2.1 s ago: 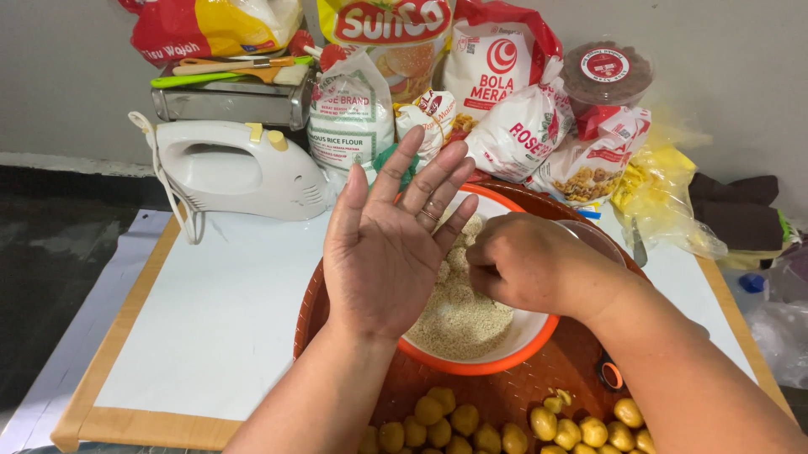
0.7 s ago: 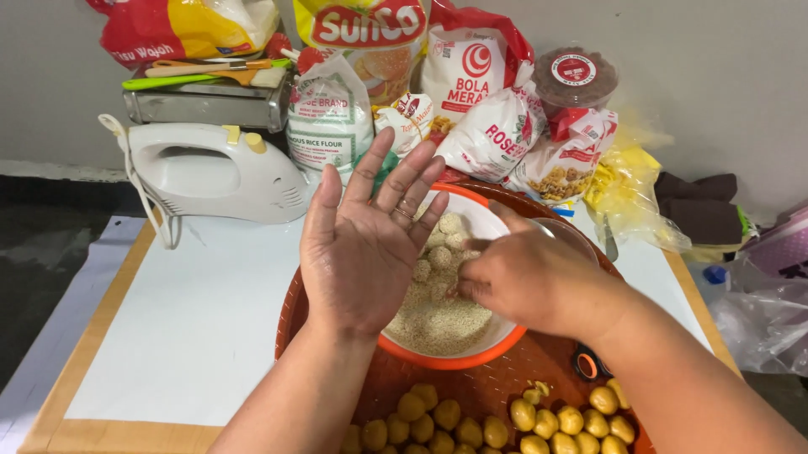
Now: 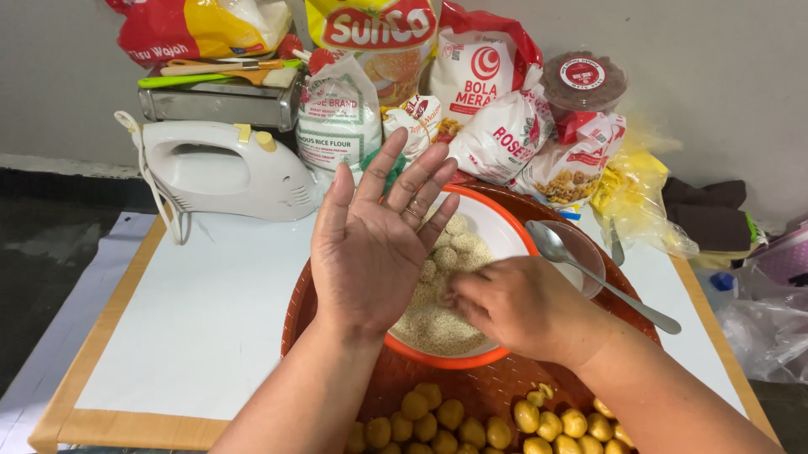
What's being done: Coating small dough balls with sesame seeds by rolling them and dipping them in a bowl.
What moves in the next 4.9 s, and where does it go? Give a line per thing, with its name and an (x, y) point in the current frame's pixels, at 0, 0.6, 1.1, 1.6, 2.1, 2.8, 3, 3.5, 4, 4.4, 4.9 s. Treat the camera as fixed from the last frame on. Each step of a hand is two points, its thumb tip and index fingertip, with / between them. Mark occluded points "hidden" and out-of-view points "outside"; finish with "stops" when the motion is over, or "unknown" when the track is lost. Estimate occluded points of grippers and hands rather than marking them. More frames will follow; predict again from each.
metal spoon: (593, 275) (593, 275) (593, 275) (593, 275) (593, 275) (593, 275) (599, 275) (651, 270) (629, 275) (634, 266) (616, 283)
sesame-coated dough ball: (447, 296) (485, 312) stops
left hand: (345, 167)/(404, 134) (347, 168)/(406, 135) (350, 168)/(409, 136) (350, 169)/(408, 137) (349, 169)/(409, 136) (351, 167)/(408, 137) (353, 167)/(410, 137) (359, 170)/(415, 140) stops
right hand: (453, 305)/(463, 298) (450, 375)/(459, 373) (493, 312)/(470, 295) (473, 294)/(451, 282) (469, 274)/(468, 264) (602, 235)/(596, 214) (621, 286)/(629, 272) (681, 286)/(659, 272) (676, 298)/(644, 282) (676, 287)/(645, 271) (643, 296)/(620, 287)

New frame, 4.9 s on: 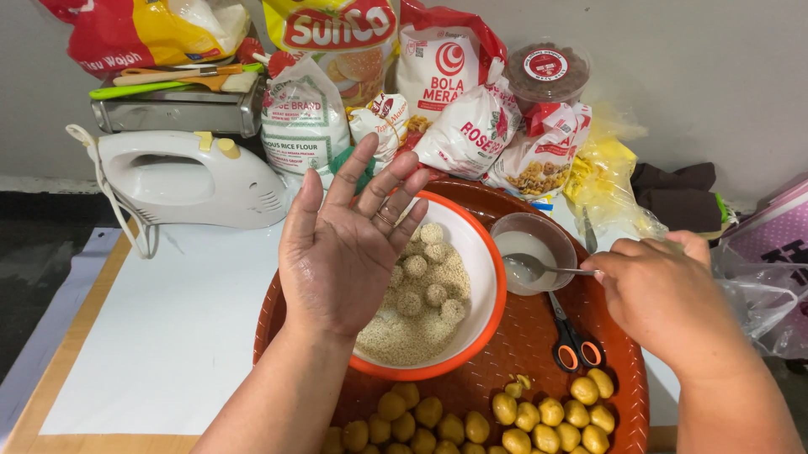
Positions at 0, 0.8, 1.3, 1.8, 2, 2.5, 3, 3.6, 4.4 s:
metal spoon: (581, 271) (588, 272) (585, 271) (586, 272) (585, 273) (583, 273) (586, 272) (519, 293) (556, 233)
small dough ball: hidden (516, 272) (516, 272) (517, 270) (515, 266) (516, 266) (522, 260) (422, 336) (422, 336)
right hand: (612, 282)/(591, 275) (629, 279)/(612, 277) (632, 278)/(615, 273) (629, 282)/(615, 273) (622, 282)/(611, 272) (619, 289)/(611, 275) (623, 282)/(623, 277) (570, 309)/(559, 291) (576, 257)/(573, 247)

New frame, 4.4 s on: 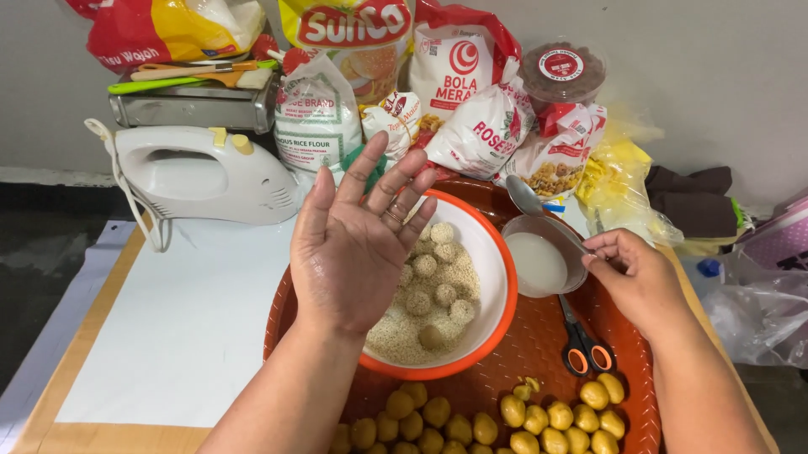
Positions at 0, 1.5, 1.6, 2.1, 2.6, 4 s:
metal spoon: (568, 236) (540, 238) stops
right hand: (587, 260)/(584, 249) (441, 301)/(397, 307) (433, 312)/(384, 312) (441, 293)/(446, 291) (423, 268)/(435, 267) (436, 310)/(426, 313)

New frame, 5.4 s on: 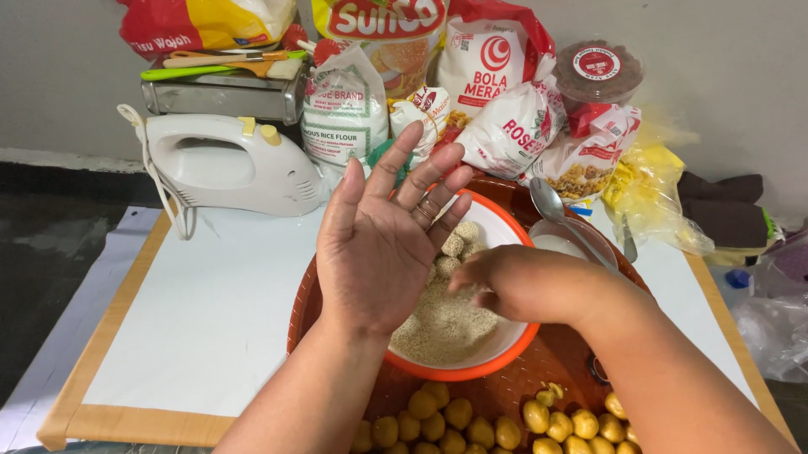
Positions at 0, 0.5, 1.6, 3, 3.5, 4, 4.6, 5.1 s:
small dough ball: hidden (467, 313) (473, 306) (449, 321) (478, 308) (449, 310) hidden hidden
right hand: (477, 309)/(455, 305) (469, 313)/(458, 318) (477, 317)/(466, 325) (440, 314)/(442, 313) (474, 297)/(483, 307) (453, 313)/(440, 307) (445, 304)/(429, 311) (461, 312)/(447, 316)

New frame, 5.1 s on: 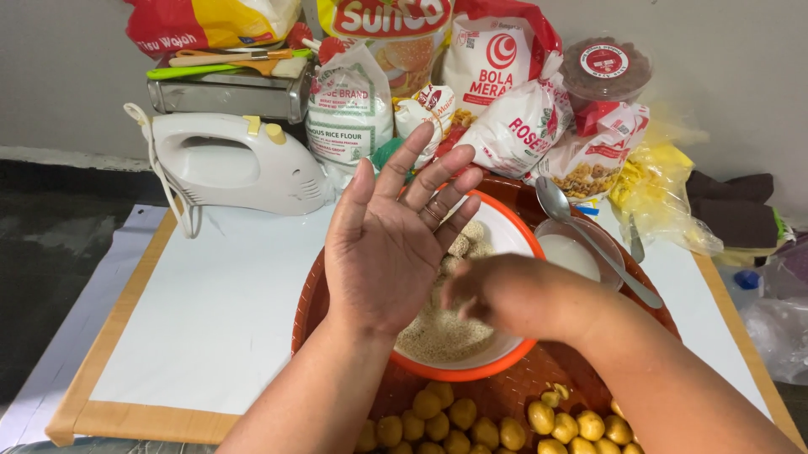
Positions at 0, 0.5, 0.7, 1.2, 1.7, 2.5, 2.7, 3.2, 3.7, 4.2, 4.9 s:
right hand: (465, 312)/(451, 316) (466, 291)/(430, 299) (455, 329)/(433, 310) (457, 326)/(450, 313) (488, 321)/(487, 312) (469, 277)/(491, 286) (459, 278)/(473, 285) (468, 314)/(475, 320) (470, 338)/(487, 334) (453, 284)/(435, 293) (429, 285)/(446, 298)

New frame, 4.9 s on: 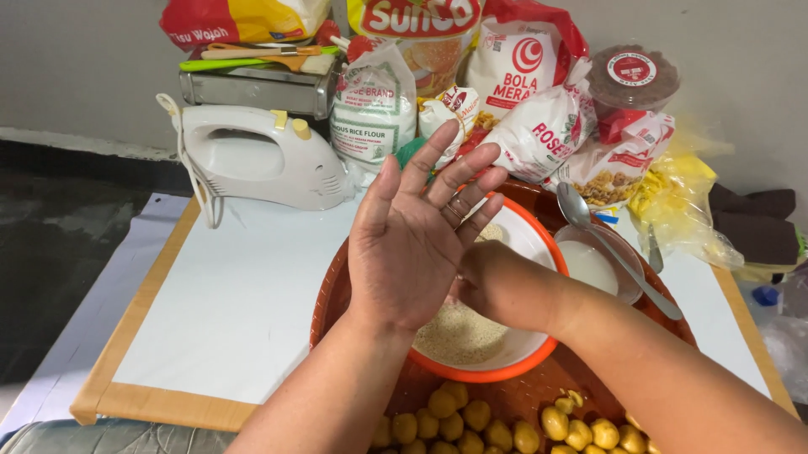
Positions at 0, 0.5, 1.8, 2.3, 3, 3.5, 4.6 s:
left hand: (391, 162)/(454, 129) (374, 162)/(442, 122) (396, 166)/(458, 130) (397, 167)/(459, 130) (398, 166)/(460, 130) (396, 166)/(460, 130) (384, 163)/(450, 125)
right hand: (449, 286)/(464, 299) (442, 287)/(455, 298) (468, 317)/(450, 307) (460, 349)/(481, 345) (477, 322)/(481, 307) (478, 291)/(457, 295) (441, 303)/(452, 315)

